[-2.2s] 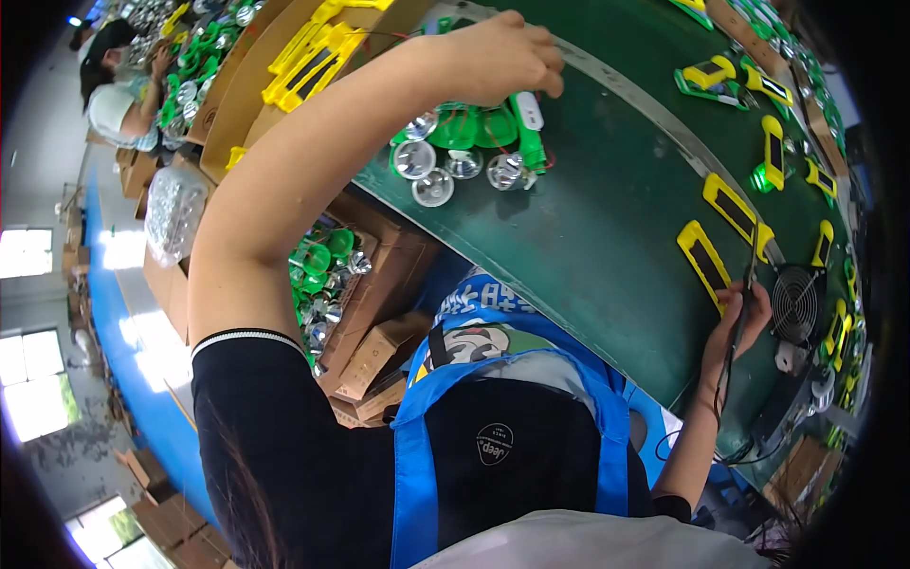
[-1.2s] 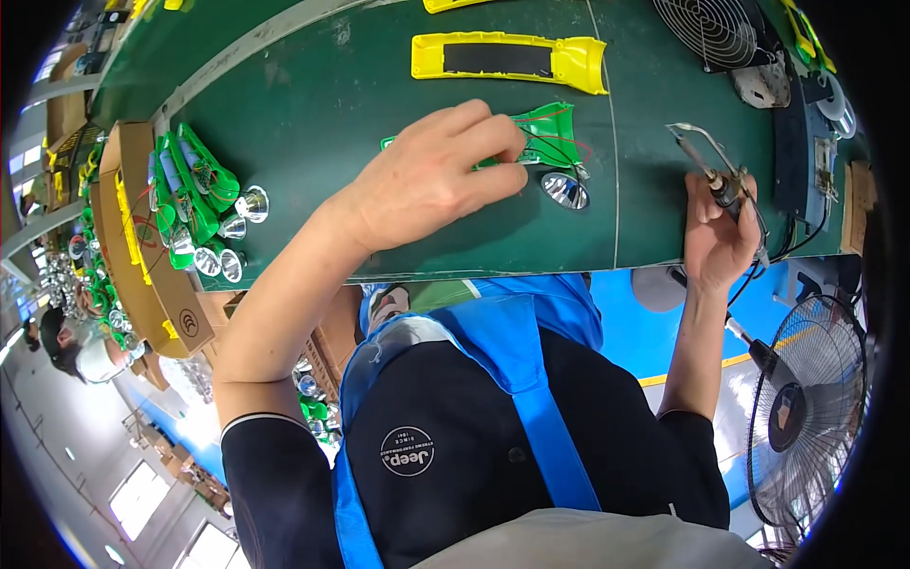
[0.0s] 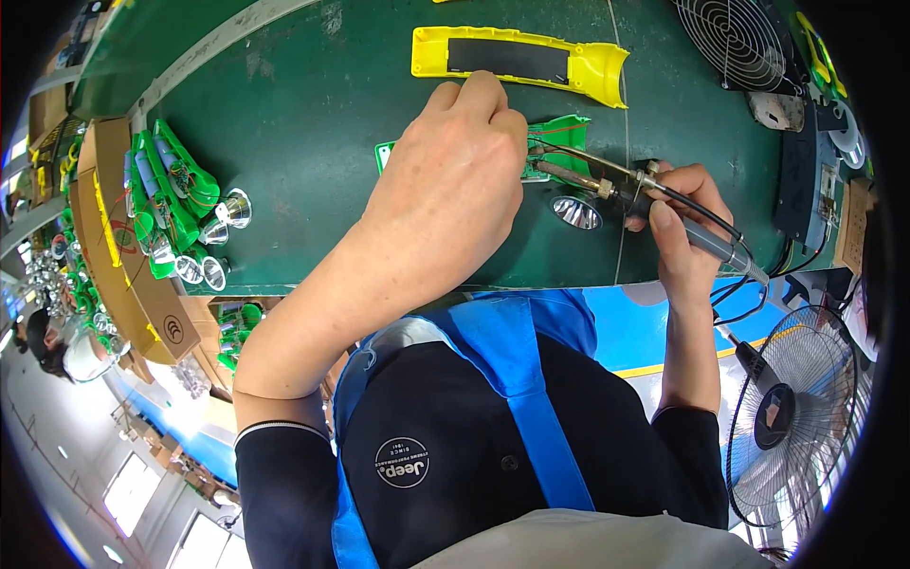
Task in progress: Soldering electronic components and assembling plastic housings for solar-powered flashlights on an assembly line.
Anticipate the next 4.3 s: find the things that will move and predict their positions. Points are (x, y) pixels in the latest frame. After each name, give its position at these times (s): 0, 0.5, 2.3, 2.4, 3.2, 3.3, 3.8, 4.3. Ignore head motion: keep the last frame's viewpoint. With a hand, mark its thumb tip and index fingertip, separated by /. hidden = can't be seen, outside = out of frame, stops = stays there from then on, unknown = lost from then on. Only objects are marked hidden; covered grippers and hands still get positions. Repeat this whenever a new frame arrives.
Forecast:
soldering iron with solder feed tube: (647, 203) (658, 204) (668, 161) (668, 161) (642, 166) (638, 165) (650, 174) (646, 168)
green flashlight housing with circuit board and reflector: (529, 154) hidden (477, 186) stops
yellow housing cover with solar panel: (518, 60) (518, 60) (559, 129) stops
right hand: (656, 202)/(657, 188) (674, 204)/(668, 184) (695, 159)/(678, 152) (697, 159)/(680, 151) (659, 152)/(654, 151) (654, 153)/(651, 149) (668, 167)/(665, 160) (664, 162)/(658, 155)

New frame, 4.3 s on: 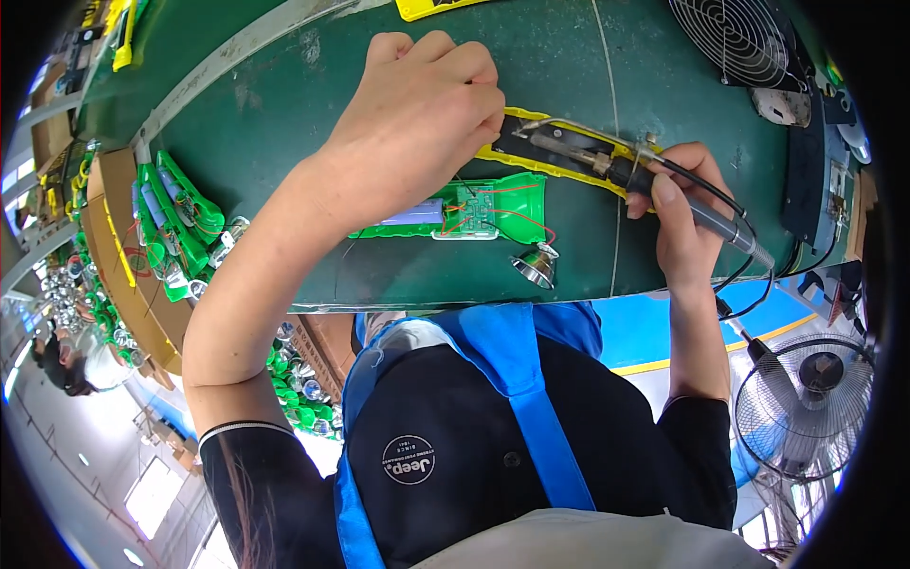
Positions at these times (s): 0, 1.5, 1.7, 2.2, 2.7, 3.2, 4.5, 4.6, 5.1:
soldering iron with solder feed tube: (640, 179) (703, 171) (679, 180) (675, 189) (702, 189) (644, 184) (693, 199) (687, 204) (647, 207)
yellow housing cover with solar panel: (540, 142) (551, 158) (555, 160) (560, 162) (562, 162) (569, 162) (524, 143) stops
left hand: (481, 127)/(474, 127) (533, 165)/(537, 160) (529, 163)/(532, 161) (531, 169)/(531, 166) (531, 169)/(531, 166) (537, 162)/(533, 160) (446, 212)/(455, 209) (464, 227)/(474, 222) (475, 215)/(479, 218)
right hand: (658, 173)/(654, 163) (739, 159)/(715, 149) (700, 167)/(690, 165) (683, 178)/(684, 170) (726, 191)/(711, 176) (641, 219)/(660, 182) (722, 216)/(706, 185) (716, 221)/(694, 189) (672, 194)/(657, 190)

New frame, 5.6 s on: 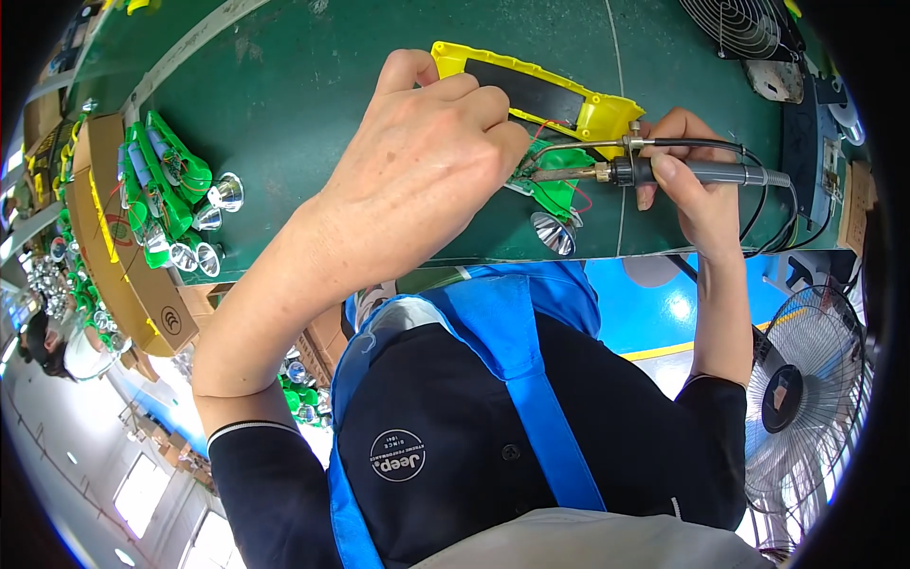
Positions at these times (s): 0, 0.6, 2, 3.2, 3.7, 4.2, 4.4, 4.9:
soldering iron with solder feed tube: (640, 171) (675, 172) (644, 50) (770, 83) (685, 193) (646, 183) (642, 185) (631, 192)
green flashlight housing with circuit board and reflector: (523, 171) (523, 171) (523, 171) (461, 121) (508, 121) stops
yellow housing cover with solar panel: hidden hidden (543, 21) (515, 16) stops
green flashlight housing with circuit board and reflector: hidden hidden hidden (466, 120) (507, 121) (511, 122) stops
left hand: (480, 160)/(484, 158) (486, 157)/(487, 158) outside (431, 135)/(434, 95) (513, 124)/(521, 119) (481, 130)/(487, 118) stops
right hand: (656, 154)/(651, 153) (707, 163)/(676, 153) (627, 55)/(643, 22) (771, 112)/(777, 93) (715, 208)/(700, 190) (658, 179)/(658, 170) (657, 182)/(657, 172) (647, 193)/(653, 179)

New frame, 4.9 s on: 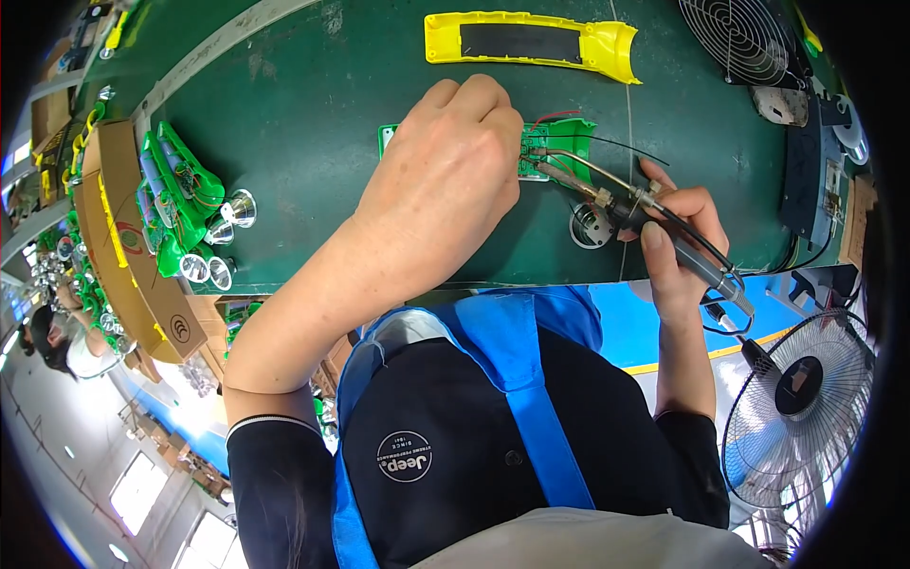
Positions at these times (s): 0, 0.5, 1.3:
soldering iron with solder feed tube: (634, 219) (680, 203) (630, 64)
green flashlight housing with circuit board and reflector: (525, 152) (524, 151) (503, 186)
left hand: (492, 161)/(496, 153) (492, 160)/(494, 150) (548, 122)/(548, 114)
right hand: (650, 221)/(656, 206) (708, 222)/(696, 196) (590, 44)/(603, 5)

